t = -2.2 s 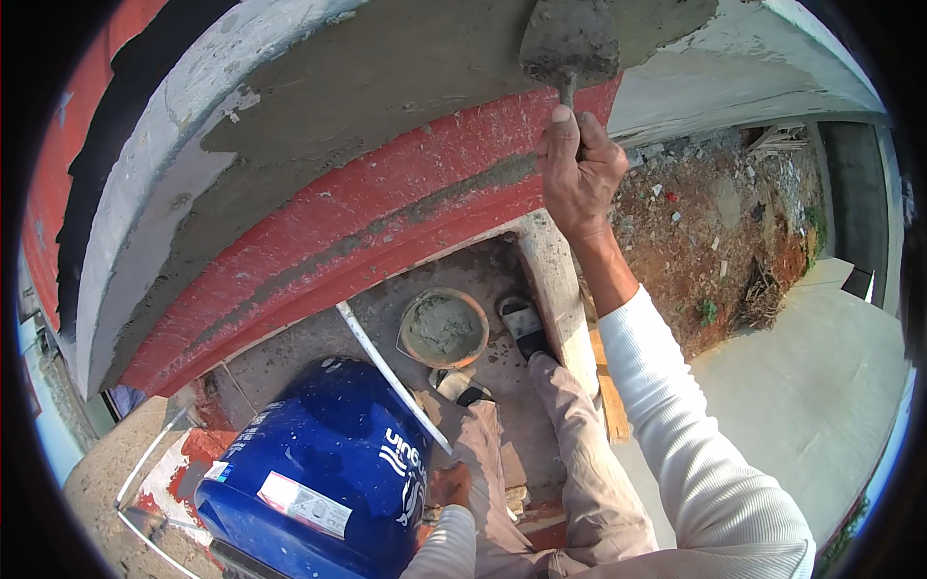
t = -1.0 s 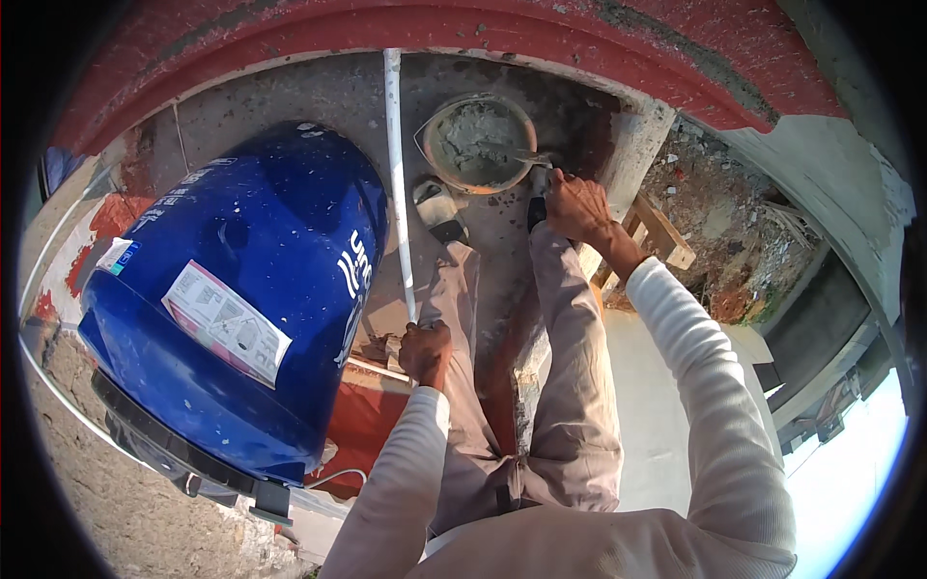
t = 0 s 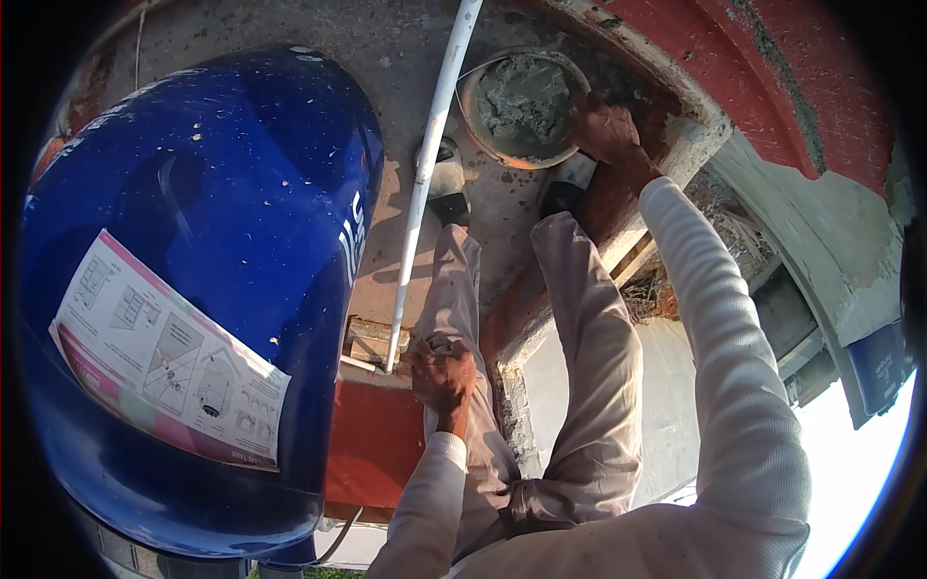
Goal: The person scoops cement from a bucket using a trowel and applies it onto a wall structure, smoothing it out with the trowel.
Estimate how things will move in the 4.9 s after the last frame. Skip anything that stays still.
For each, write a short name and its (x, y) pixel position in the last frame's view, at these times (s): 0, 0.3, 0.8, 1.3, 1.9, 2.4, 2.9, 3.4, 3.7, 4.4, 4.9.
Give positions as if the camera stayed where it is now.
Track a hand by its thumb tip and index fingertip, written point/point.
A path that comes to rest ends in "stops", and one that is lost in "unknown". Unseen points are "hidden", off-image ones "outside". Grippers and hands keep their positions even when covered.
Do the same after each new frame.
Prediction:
metal trowel with wooden handle: (553, 104) (574, 129) (844, 72) hidden hidden hidden hidden hidden hidden hidden hidden
left hand: (455, 343)/(427, 343) (447, 339)/(420, 338) (457, 319)/(429, 324) (456, 309)/(430, 313) (444, 308)/(419, 314) (438, 310)/(412, 314) (437, 312)/(410, 316) (434, 305)/(408, 310) (436, 306)/(408, 310) (436, 308)/(408, 316) (433, 309)/(402, 314)
right hand: (578, 121)/(576, 102) (610, 162)/(615, 138) (843, 138)/(850, 135) unknown

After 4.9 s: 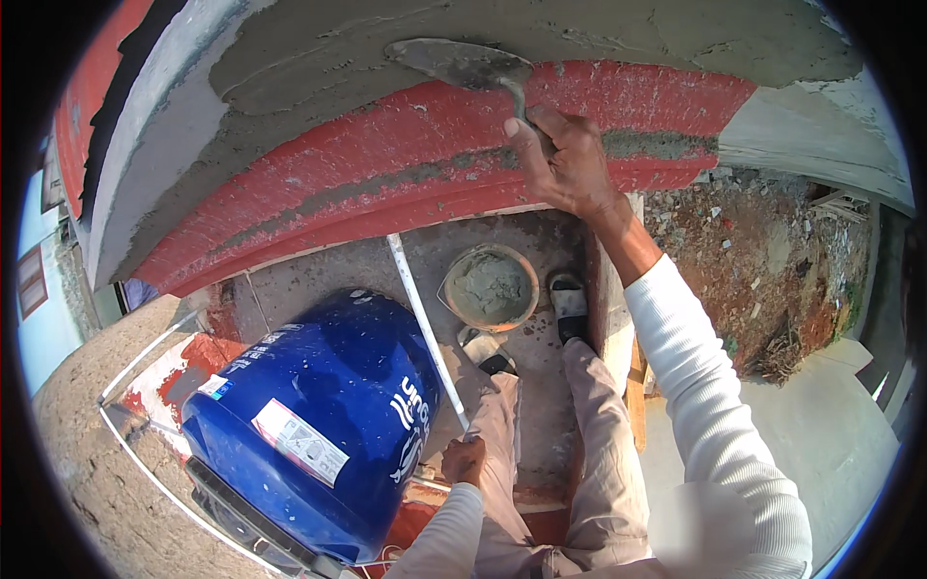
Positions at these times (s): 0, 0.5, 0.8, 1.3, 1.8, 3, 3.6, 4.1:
metal trowel with wooden handle: (481, 68) (624, 98) (449, 47) (428, 46) (360, 48) (601, 163) (516, 290) (516, 277)
left hand: (473, 438)/(459, 445) (474, 433)/(458, 441) (479, 439)/(466, 447) (477, 441)/(468, 447) (470, 437)/(460, 444) (468, 435)/(460, 444) (493, 452)/(484, 461) (500, 457)/(490, 467)
right hand: (512, 121)/(530, 129) (620, 138)/(606, 170) (454, 85)/(454, 127) (441, 85)/(453, 113) (380, 81)/(404, 118) (615, 219)/(616, 238) (528, 289)/(536, 279) (533, 267)/(525, 252)

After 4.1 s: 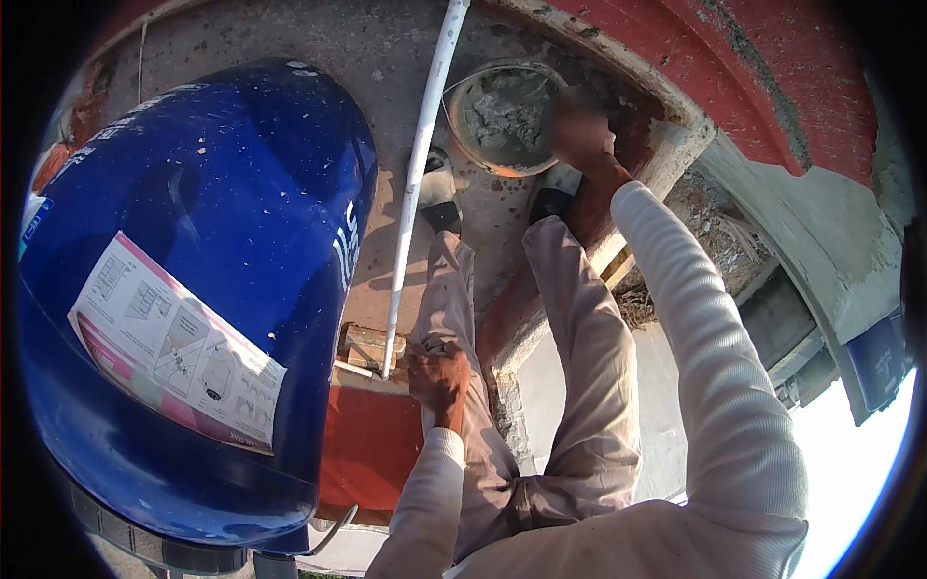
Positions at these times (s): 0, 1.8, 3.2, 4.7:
left hand: (445, 340)/(427, 351) (462, 318)/(435, 323) (462, 307)/(432, 313) (431, 313)/(408, 319)

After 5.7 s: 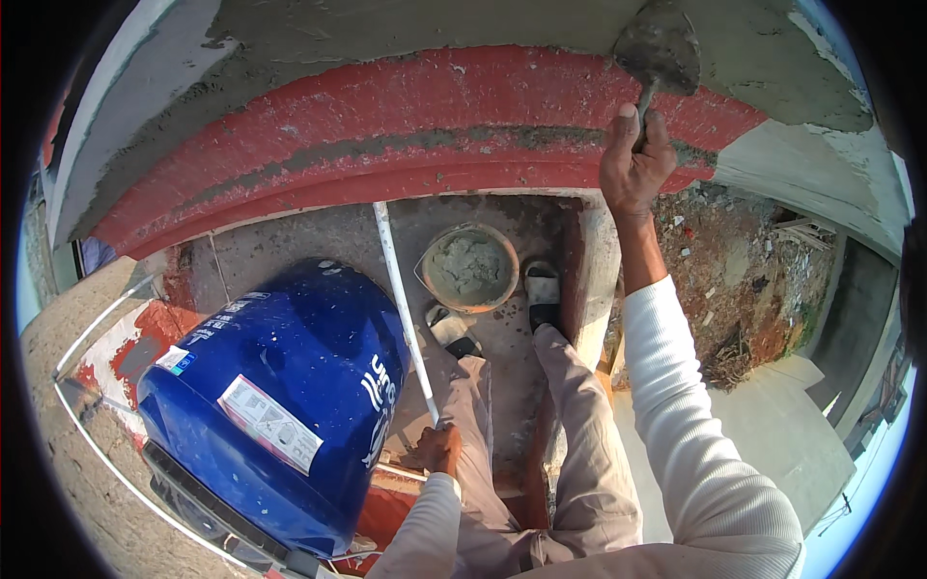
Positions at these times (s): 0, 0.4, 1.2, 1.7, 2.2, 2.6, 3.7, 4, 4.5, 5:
metal trowel with wooden handle: (658, 58) (628, 46) (766, 138) (497, 279) (482, 265) (498, 245) (410, 14) outside outside (412, 36)
left hand: (446, 424)/(434, 433) (439, 417)/(426, 425) (434, 409)/(423, 416) (452, 429)/(443, 437) (472, 441)/(459, 450) (469, 438)/(455, 445) (448, 425)/(439, 433) stops
right hand: (612, 101)/(616, 126) (624, 97)/(623, 124) (730, 156)/(718, 178) (527, 312)/(532, 292) (497, 267)/(501, 254) (529, 286)/(524, 261) (421, 102)/(441, 89) (384, 84)/(405, 79) (548, 66)/(567, 63) (438, 119)/(461, 117)

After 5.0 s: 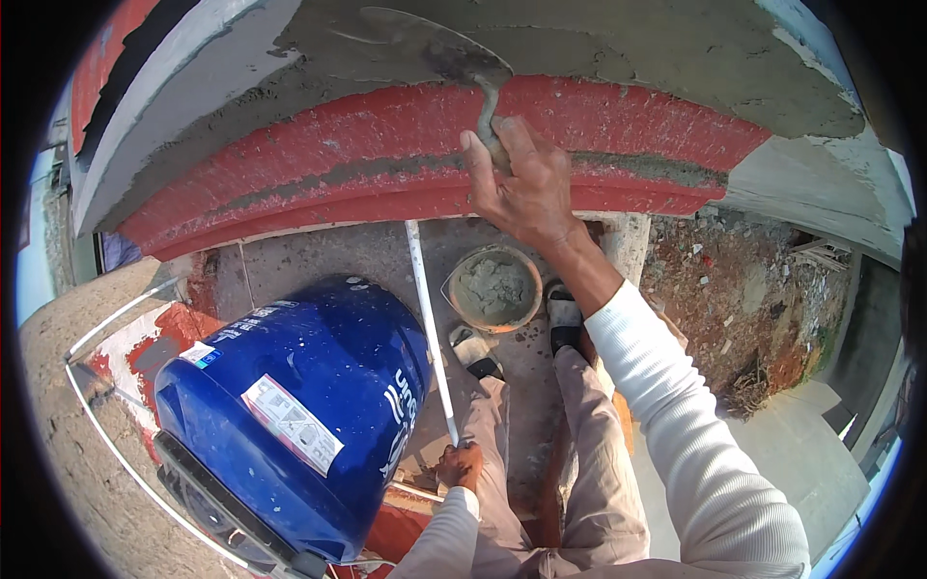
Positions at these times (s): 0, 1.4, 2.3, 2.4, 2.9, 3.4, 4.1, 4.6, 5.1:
metal trowel with wooden handle: (461, 58) (713, 56) (674, 42) (634, 54) (680, 4) (626, 11) (801, 96) (777, 116) (692, 102)
left hand: (471, 441)/(458, 448) (348, 251)/(359, 248) outside outside outside outside outside outside outside
right hand: (482, 135)/(502, 134) (713, 122)/(722, 129) (660, 54)/(630, 55) (618, 75)/(583, 84) (671, 10)/(629, 8) (610, 25)/(557, 33) (777, 92)/(756, 87) (758, 138)/(734, 150) (689, 152)/(666, 194)

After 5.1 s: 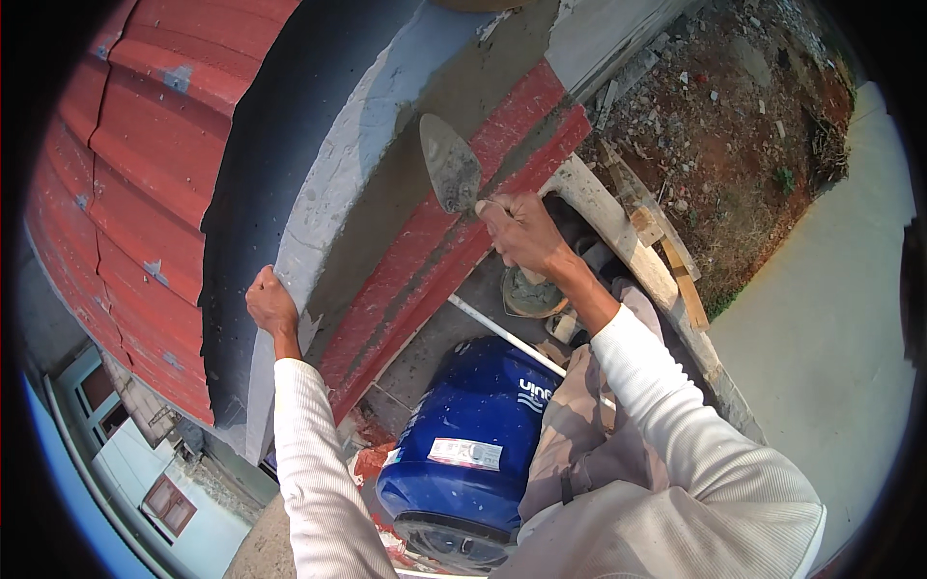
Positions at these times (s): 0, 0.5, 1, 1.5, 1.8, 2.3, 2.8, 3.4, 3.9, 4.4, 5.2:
metal trowel with wooden handle: (453, 174) (425, 239) (464, 126) (537, 301) (547, 300) (550, 297) (553, 298) (547, 271) (539, 286) (536, 259) (464, 93)
left hand: (267, 263)/(267, 263) (269, 262)/(272, 263) (274, 253)/(281, 260) (273, 248)/(274, 251) (265, 245)/(263, 247) (254, 274)/(250, 266) (252, 277)/(249, 268) unknown
right hand: (475, 205)/(490, 230) (443, 265)/(452, 290) (519, 132)/(550, 133) (557, 327)/(572, 325) (565, 338)/(577, 335) (569, 332)/(573, 319) (577, 326)/(583, 319) (553, 294)/(556, 300) (560, 295)/(564, 283) (561, 293)/(558, 279) (474, 154)/(492, 132)

